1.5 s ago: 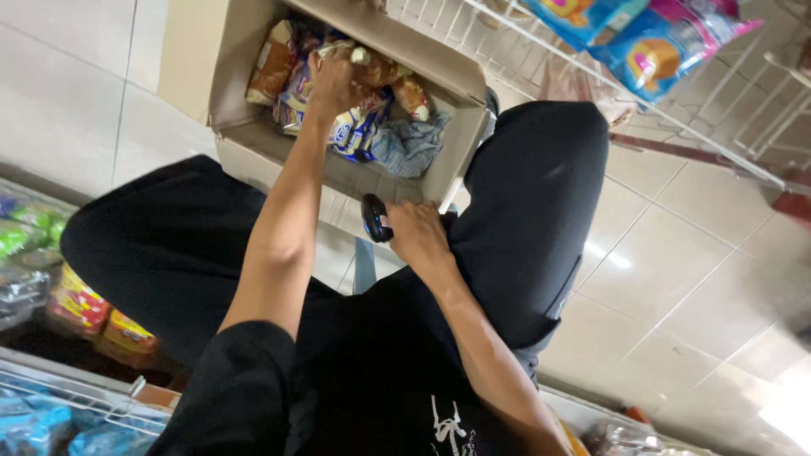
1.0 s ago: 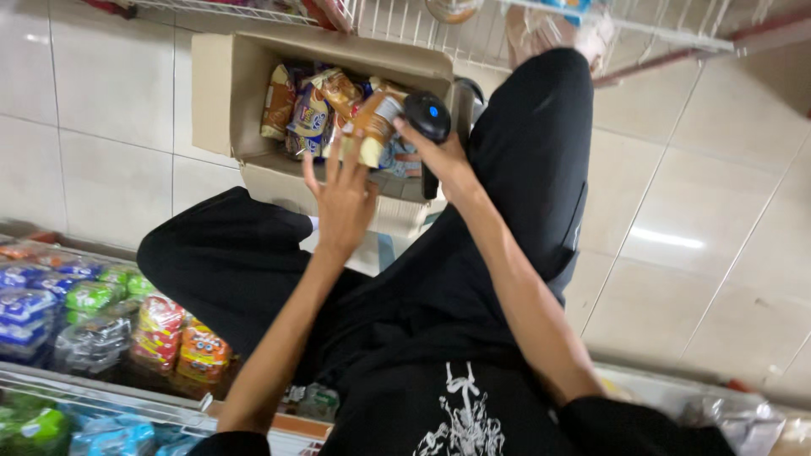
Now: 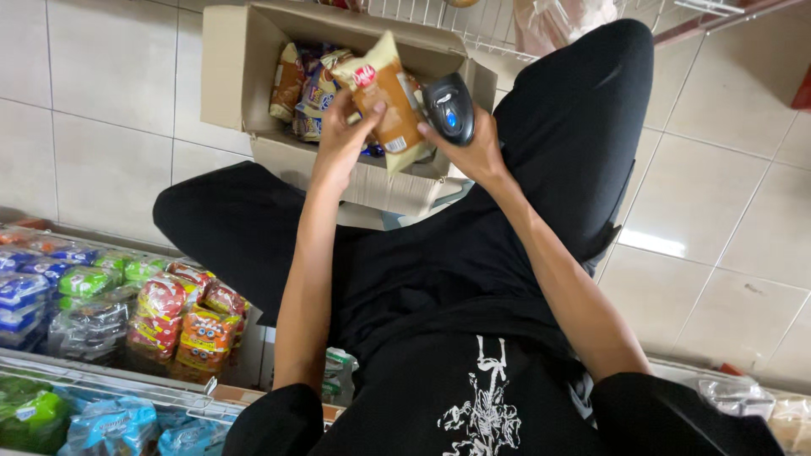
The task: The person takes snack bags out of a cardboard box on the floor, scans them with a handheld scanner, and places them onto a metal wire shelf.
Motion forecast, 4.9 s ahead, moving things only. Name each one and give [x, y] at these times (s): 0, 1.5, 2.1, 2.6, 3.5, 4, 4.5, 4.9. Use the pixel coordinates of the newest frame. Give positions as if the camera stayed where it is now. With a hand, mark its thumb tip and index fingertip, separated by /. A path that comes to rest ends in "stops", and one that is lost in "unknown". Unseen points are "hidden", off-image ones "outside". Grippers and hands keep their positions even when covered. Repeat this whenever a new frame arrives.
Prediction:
black handheld barcode scanner: [449, 109] [474, 85] [488, 73] [517, 99] [447, 20] outside outside outside
brown and cream Deli croissant bag: [387, 104] [396, 47] [402, 42] [408, 31] [362, 80] [291, 105] [281, 110] [276, 98]
left hand: [382, 105]/[373, 85] [389, 51]/[354, 38] [418, 55]/[356, 37] [421, 48]/[359, 9] [352, 70]/[337, 58] [281, 95]/[263, 91] [275, 102]/[261, 106] [281, 86]/[248, 95]
right hand: [416, 127]/[431, 113] [430, 117]/[437, 110] [439, 105]/[453, 104] [465, 124]/[470, 116] [433, 49]/[448, 32] outside unknown

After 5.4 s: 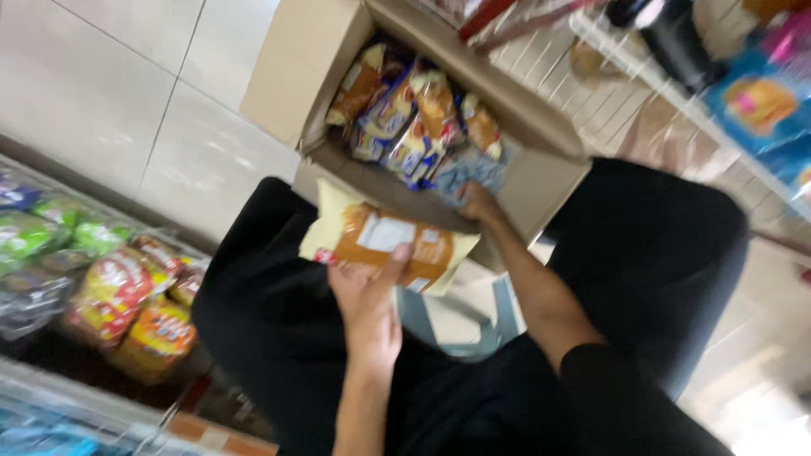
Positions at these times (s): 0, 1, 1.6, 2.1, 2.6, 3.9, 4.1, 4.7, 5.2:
brown and cream Deli croissant bag: [388, 241] [472, 325] [492, 236] [573, 315] [656, 307] [595, 290] [582, 252] [622, 321] [593, 290]
blue and white checked cloth: [466, 175] [573, 279] [538, 302] [535, 351] [591, 318] [568, 286] [565, 323] [569, 368] [539, 332]
left hand: [405, 244]/[368, 214] [443, 283]/[481, 214] [490, 273]/[523, 211] [505, 271]/[497, 225] [547, 307]/[565, 284] [608, 342]/[579, 262] [556, 281]/[563, 252] [580, 374]/[607, 315] [529, 305]/[564, 278]
right hand: [455, 206]/[453, 186] [485, 344]/[498, 294] [479, 363]/[486, 332] [583, 315]/[612, 273] [640, 342]/[664, 314] [580, 272]/[577, 255] [554, 330]/[555, 313] [686, 317]/[615, 288] [652, 301]/[637, 262]

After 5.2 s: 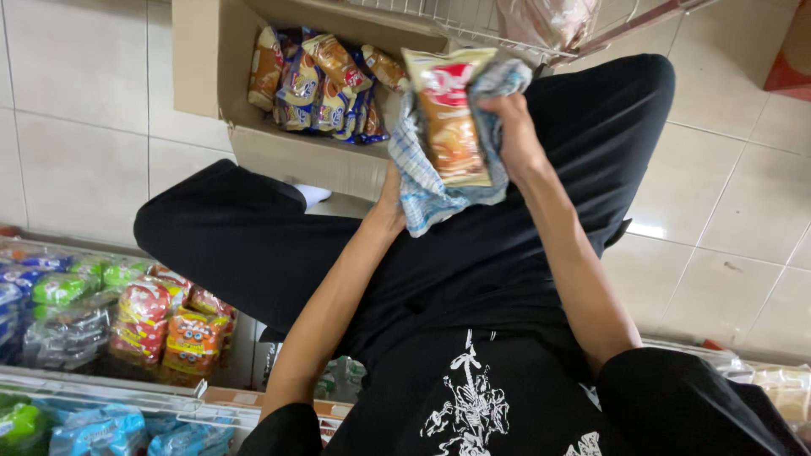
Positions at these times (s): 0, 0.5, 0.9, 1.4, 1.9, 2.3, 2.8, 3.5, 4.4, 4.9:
brown and cream Deli croissant bag: [451, 118] [468, 113] [466, 120] [461, 125] [428, 120] [442, 103] [497, 87] [496, 94] [540, 103] [518, 91]
blue and white checked cloth: [433, 177] [446, 151] [425, 137] [424, 152] [401, 146] [421, 146] [427, 130] [436, 136] [382, 119] [370, 113]
left hand: [398, 142]/[439, 129] [439, 143]/[440, 114] [407, 129]/[404, 97] [407, 124]/[396, 103] [390, 97]/[420, 105] [404, 95]/[431, 96] [417, 112]/[411, 98] [443, 129]/[432, 90] [354, 124]/[368, 107] [393, 119]/[362, 78]
right hand: [483, 95]/[478, 85] [468, 83]/[479, 71] [475, 106]/[468, 97] [445, 141]/[444, 157] [462, 126]/[455, 137] [464, 133]/[488, 98] [489, 101]/[489, 81] [501, 103]/[492, 88] [551, 101]/[546, 91] [539, 103]/[536, 71]

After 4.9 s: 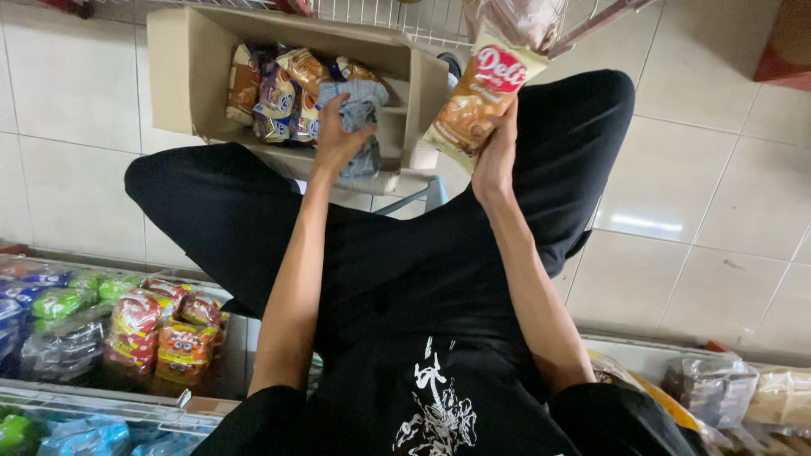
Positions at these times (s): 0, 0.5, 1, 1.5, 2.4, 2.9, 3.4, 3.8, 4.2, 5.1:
black handheld barcode scanner: outside outside outside outside [638, 159] [693, 143] [636, 130] [619, 131] [650, 121] [545, 144]
brown and cream Deli croissant bag: [483, 99] [346, 73] [310, 97] [313, 91] [541, 143] [596, 69] outside outside outside outside
blue and white checked cloth: [354, 124] [374, 137] stops
left hand: [374, 129]/[344, 92] [363, 80]/[363, 63] [290, 94]/[287, 80] [298, 91]/[299, 72] [518, 143]/[519, 104] [582, 122]/[575, 50] outside outside outside [445, 11]/outside
right hand: [501, 108]/[500, 80] [414, 41]/[409, 3] outside unknown

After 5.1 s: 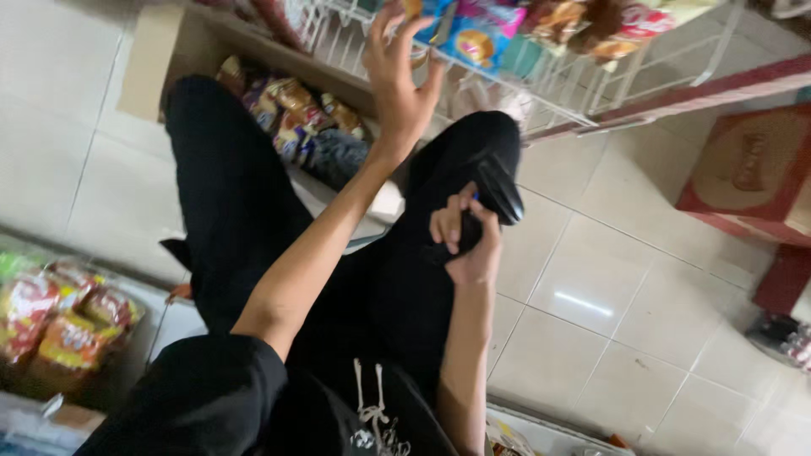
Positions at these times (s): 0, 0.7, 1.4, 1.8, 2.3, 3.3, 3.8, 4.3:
black handheld barcode scanner: [492, 196] [388, 155] [404, 153] [403, 150] [432, 167] [424, 209] [489, 179] [476, 192]
brown and cream Deli croissant bag: [297, 100] [297, 100] [297, 100] [310, 132] [364, 161] [433, 178] [434, 170] [367, 135]
left hand: [435, 66]/[425, 37] [358, 223]/[349, 212] [354, 151]/[358, 147] [330, 140]/[319, 142] [358, 157]/[340, 157] [389, 173]/[375, 167] [384, 167]/[384, 137] [380, 168]/[371, 134]
right hand: [475, 200]/[463, 199] [372, 179]/[378, 178] [384, 178]/[394, 172] [378, 177]/[388, 174] [384, 192]/[408, 169] [431, 201]/[437, 178] [430, 192]/[446, 168] [444, 190]/[444, 186]

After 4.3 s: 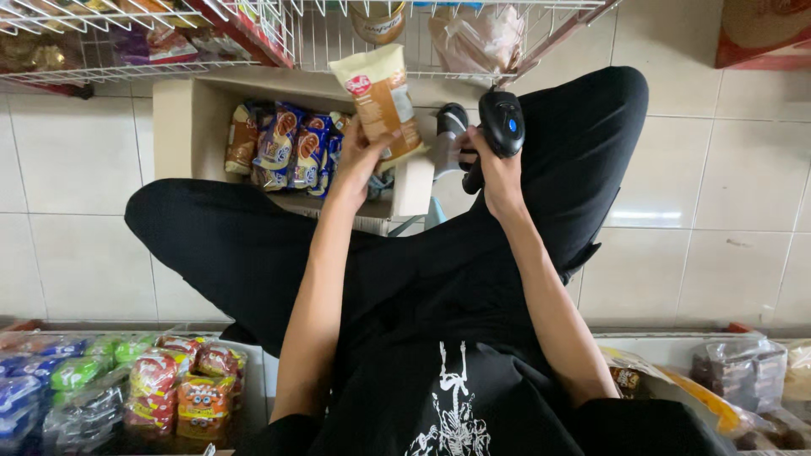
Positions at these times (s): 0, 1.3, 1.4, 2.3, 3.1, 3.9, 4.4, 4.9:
black handheld barcode scanner: [499, 125] [506, 133] [531, 117] [575, 84] [606, 96] [617, 92] [593, 62] [441, 151]
brown and cream Deli croissant bag: [379, 104] [499, 97] [533, 91] [573, 16] outside outside outside hidden
left hand: [400, 135]/[379, 109] [497, 105]/[488, 65] [531, 110]/[515, 58] [551, 2]/outside outside outside [439, 60]/[426, 35] [413, 216]/[392, 201]
right hand: [467, 134]/[465, 131] [501, 122]/[475, 115] [520, 118]/[491, 112] [526, 100]/[548, 76] [557, 90]/[579, 95] [566, 89]/[585, 93] [546, 73]/[549, 72] [429, 148]/[433, 155]

